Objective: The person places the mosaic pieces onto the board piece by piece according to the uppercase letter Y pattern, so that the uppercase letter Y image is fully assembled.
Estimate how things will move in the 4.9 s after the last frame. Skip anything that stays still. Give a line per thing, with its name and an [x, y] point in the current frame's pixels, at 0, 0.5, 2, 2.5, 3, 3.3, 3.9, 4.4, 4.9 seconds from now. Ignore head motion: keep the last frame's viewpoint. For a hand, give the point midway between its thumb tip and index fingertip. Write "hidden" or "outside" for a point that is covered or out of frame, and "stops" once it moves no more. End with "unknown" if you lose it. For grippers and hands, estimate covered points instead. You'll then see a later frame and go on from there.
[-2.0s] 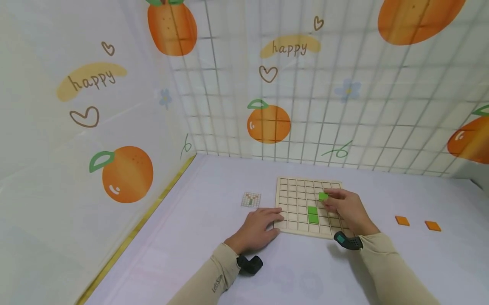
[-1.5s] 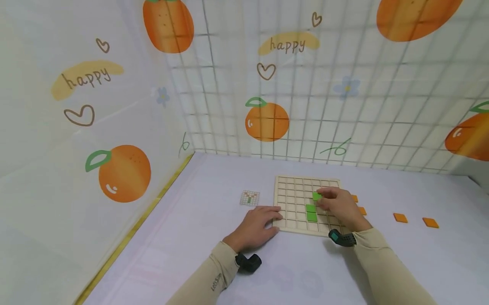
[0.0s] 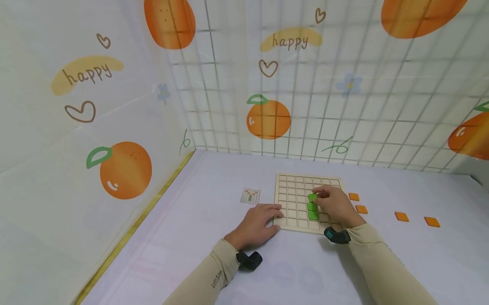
right hand: [310, 195] [311, 196] [311, 196] [310, 196] [311, 195] [315, 193] [350, 196] [364, 198] [361, 205]

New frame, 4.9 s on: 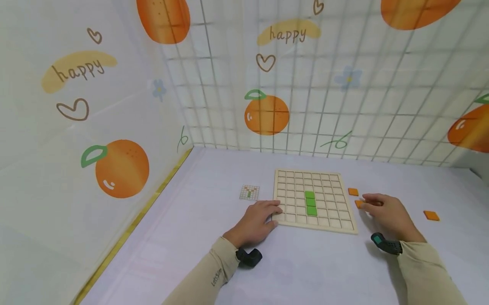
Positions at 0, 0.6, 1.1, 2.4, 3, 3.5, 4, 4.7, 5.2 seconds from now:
orange square mosaic tile: [359, 204] [359, 204] [360, 204] [364, 197] [361, 199] [358, 198] [350, 199] [340, 192] [333, 189]
right hand: [360, 200] [358, 205] [358, 205] [364, 193] [360, 194] [357, 193] [349, 192] [340, 187] [332, 185]

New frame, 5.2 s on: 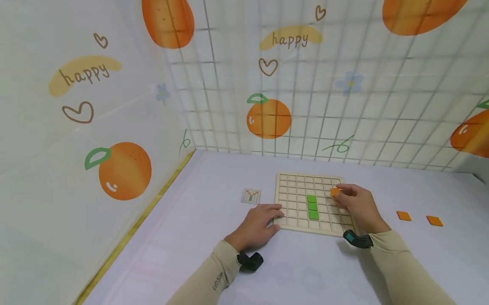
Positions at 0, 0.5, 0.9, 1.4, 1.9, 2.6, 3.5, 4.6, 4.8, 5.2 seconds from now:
orange square mosaic tile: [335, 192] [328, 188] [325, 191] [324, 192] stops
right hand: [334, 189] [326, 187] [324, 188] [323, 188] [323, 189] [321, 190] [321, 191] [350, 187] [357, 189] [361, 190]

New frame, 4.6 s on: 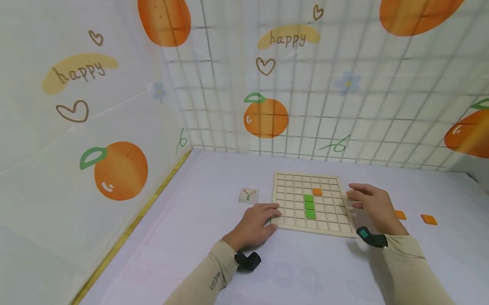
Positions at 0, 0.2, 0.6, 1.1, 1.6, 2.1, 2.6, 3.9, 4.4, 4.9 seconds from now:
orange square mosaic tile: [352, 195] [352, 195] [352, 195] [352, 195] [351, 195] [353, 195] [354, 195] [354, 192] [349, 187] [345, 189]
right hand: [347, 187] [354, 188] [358, 190] [353, 193] [351, 195] [352, 196] [354, 194] [352, 189] [347, 185] [342, 186]

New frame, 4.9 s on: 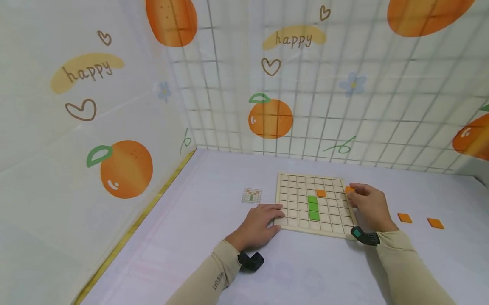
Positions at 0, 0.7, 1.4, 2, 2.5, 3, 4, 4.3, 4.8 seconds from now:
orange square mosaic tile: [349, 190] [340, 186] [336, 184] [335, 185] [333, 186] stops
right hand: [347, 188] [338, 184] [334, 182] [334, 183] stops

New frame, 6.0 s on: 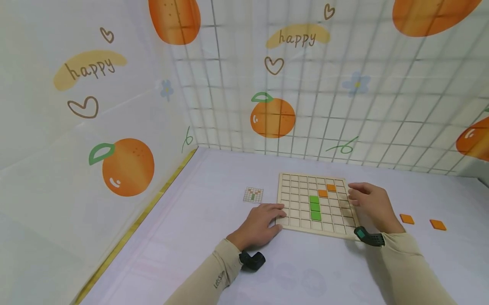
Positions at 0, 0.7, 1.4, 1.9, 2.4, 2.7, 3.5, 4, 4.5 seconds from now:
orange square mosaic tile: [407, 219] [407, 219] [407, 219] [407, 219] [404, 219] [404, 217] [407, 219] [401, 214] [390, 208]
right hand: [346, 186] [376, 197] [411, 204] [412, 210] [409, 213] [407, 214] [403, 218] [402, 210] [389, 202]

